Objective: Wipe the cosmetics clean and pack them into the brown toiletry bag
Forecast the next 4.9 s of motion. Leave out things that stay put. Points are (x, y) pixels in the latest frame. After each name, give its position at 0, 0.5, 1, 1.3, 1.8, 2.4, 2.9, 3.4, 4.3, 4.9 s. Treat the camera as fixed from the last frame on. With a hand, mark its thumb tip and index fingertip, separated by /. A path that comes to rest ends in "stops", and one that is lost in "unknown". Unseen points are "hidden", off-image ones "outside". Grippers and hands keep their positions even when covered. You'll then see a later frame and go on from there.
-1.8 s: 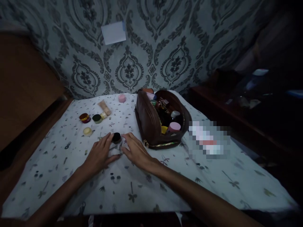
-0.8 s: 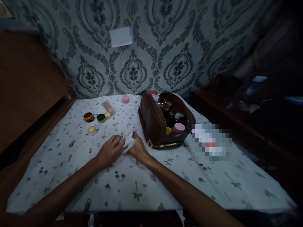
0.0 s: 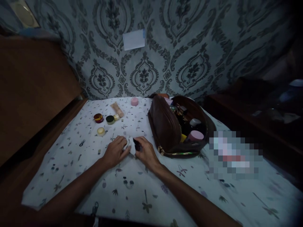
small jar with black lid: (137, 145) (131, 143) (131, 148) (130, 147) (132, 145) (133, 149) (132, 145) (136, 142) (130, 149) (198, 122)
white wipe: (128, 144) (125, 146) (124, 147) (121, 146) (126, 147) (126, 152) (125, 147) (126, 149) (122, 147) (139, 142)
left hand: (130, 146)/(128, 148) (131, 148)/(132, 138) (130, 145)/(131, 149) (127, 141)/(123, 149) (132, 152)/(132, 139) (123, 148)/(133, 141) (130, 151)/(131, 137) (130, 148)/(128, 141) (125, 145)/(128, 141) (178, 126)/(190, 127)
right hand: (134, 148)/(131, 141) (128, 149)/(129, 138) (126, 154)/(125, 141) (127, 153)/(127, 140) (129, 148)/(135, 143) (132, 144)/(133, 144) (129, 149)/(133, 142) (134, 147)/(135, 138) (128, 154)/(128, 142) (214, 128)/(223, 109)

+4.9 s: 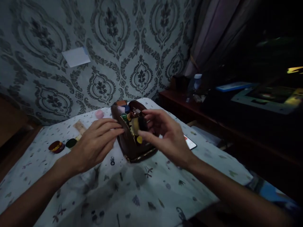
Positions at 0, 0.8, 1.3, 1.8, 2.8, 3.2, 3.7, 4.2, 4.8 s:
small jar with black lid: (139, 125) (150, 119) (149, 119) (147, 123) (138, 125) (137, 129) (137, 135) hidden hidden
white wipe: (92, 165) (112, 144) (112, 144) (112, 144) hidden hidden hidden hidden hidden
left hand: (117, 138)/(128, 134) (138, 128)/(138, 128) (136, 128)/(135, 131) (135, 127)/(138, 129) (129, 131)/(131, 131) (126, 131)/(130, 133) (128, 131)/(131, 131) stops
right hand: (138, 132)/(141, 113) (149, 125)/(147, 114) (149, 124)/(144, 114) (149, 129)/(145, 119) (141, 129)/(135, 123) (140, 132)/(136, 131) (138, 138)/(134, 136) (139, 139)/(134, 139) (140, 140)/(135, 140)

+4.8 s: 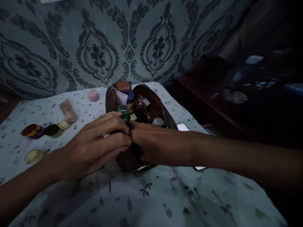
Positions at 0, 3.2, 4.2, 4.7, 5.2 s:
left hand: (125, 143)/(130, 147) (117, 146)/(129, 148) stops

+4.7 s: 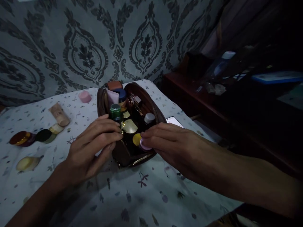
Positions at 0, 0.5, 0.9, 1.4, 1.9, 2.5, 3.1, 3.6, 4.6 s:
white wipe: hidden hidden hidden (62, 186) (62, 186) (62, 186) (62, 186) (51, 180) (72, 171)
cream jar with yellow lid: (28, 164) (28, 164) (28, 164) (28, 164) (23, 164) (16, 164) (70, 172) (74, 169) (78, 173)
left hand: (111, 142)/(122, 140) (113, 142)/(126, 137) (111, 142)/(128, 133) (71, 156)/(80, 150) (31, 173)/(39, 163) (25, 164)/(24, 156) (65, 181)/(68, 154) (45, 187)/(56, 182) (70, 169)/(78, 156)
right hand: (156, 148)/(142, 153) (158, 150)/(144, 155) (171, 154)/(151, 157) (156, 197)/(146, 215) (113, 204)/(100, 216) (72, 188)/(66, 189) (74, 175)/(82, 162) (73, 176)/(80, 160) (65, 188)/(80, 169)

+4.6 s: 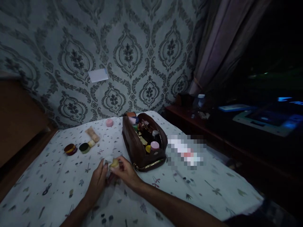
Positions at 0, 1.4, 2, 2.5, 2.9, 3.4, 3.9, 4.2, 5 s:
white wipe: (107, 168) (110, 170) (110, 169) (112, 169) (112, 173) (110, 173) (111, 172) (110, 172) (105, 171)
left hand: (107, 164)/(109, 160) (107, 176)/(113, 162) (109, 174)/(112, 159) (108, 176)/(114, 161) (110, 175)/(112, 163) (111, 168)/(111, 173) (110, 167)/(110, 174) (108, 169)/(109, 174) (104, 161)/(110, 165)
right hand: (110, 169)/(113, 165) (112, 169)/(111, 168) (111, 172)/(112, 168) (111, 172)/(116, 165) (109, 176)/(113, 171) (112, 182)/(112, 177) (110, 179)/(111, 175) (106, 181)/(110, 172) (107, 177)/(111, 164)

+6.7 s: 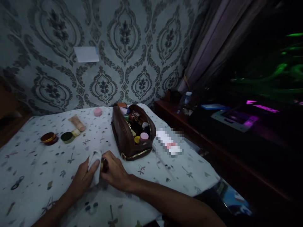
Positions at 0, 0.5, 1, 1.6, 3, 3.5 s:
white wipe: (95, 166) (88, 165) (97, 163) hidden hidden hidden
cream jar with yellow lid: (103, 165) (98, 164) (104, 157) (107, 153) (146, 121) (139, 124)
left hand: (99, 159)/(101, 158) (95, 153)/(94, 162) (100, 162)/(99, 149) unknown
right hand: (101, 172)/(99, 163) (94, 172)/(98, 162) (99, 163)/(103, 153) (105, 161)/(103, 152) (147, 127)/(147, 117) (145, 113)/(145, 117)

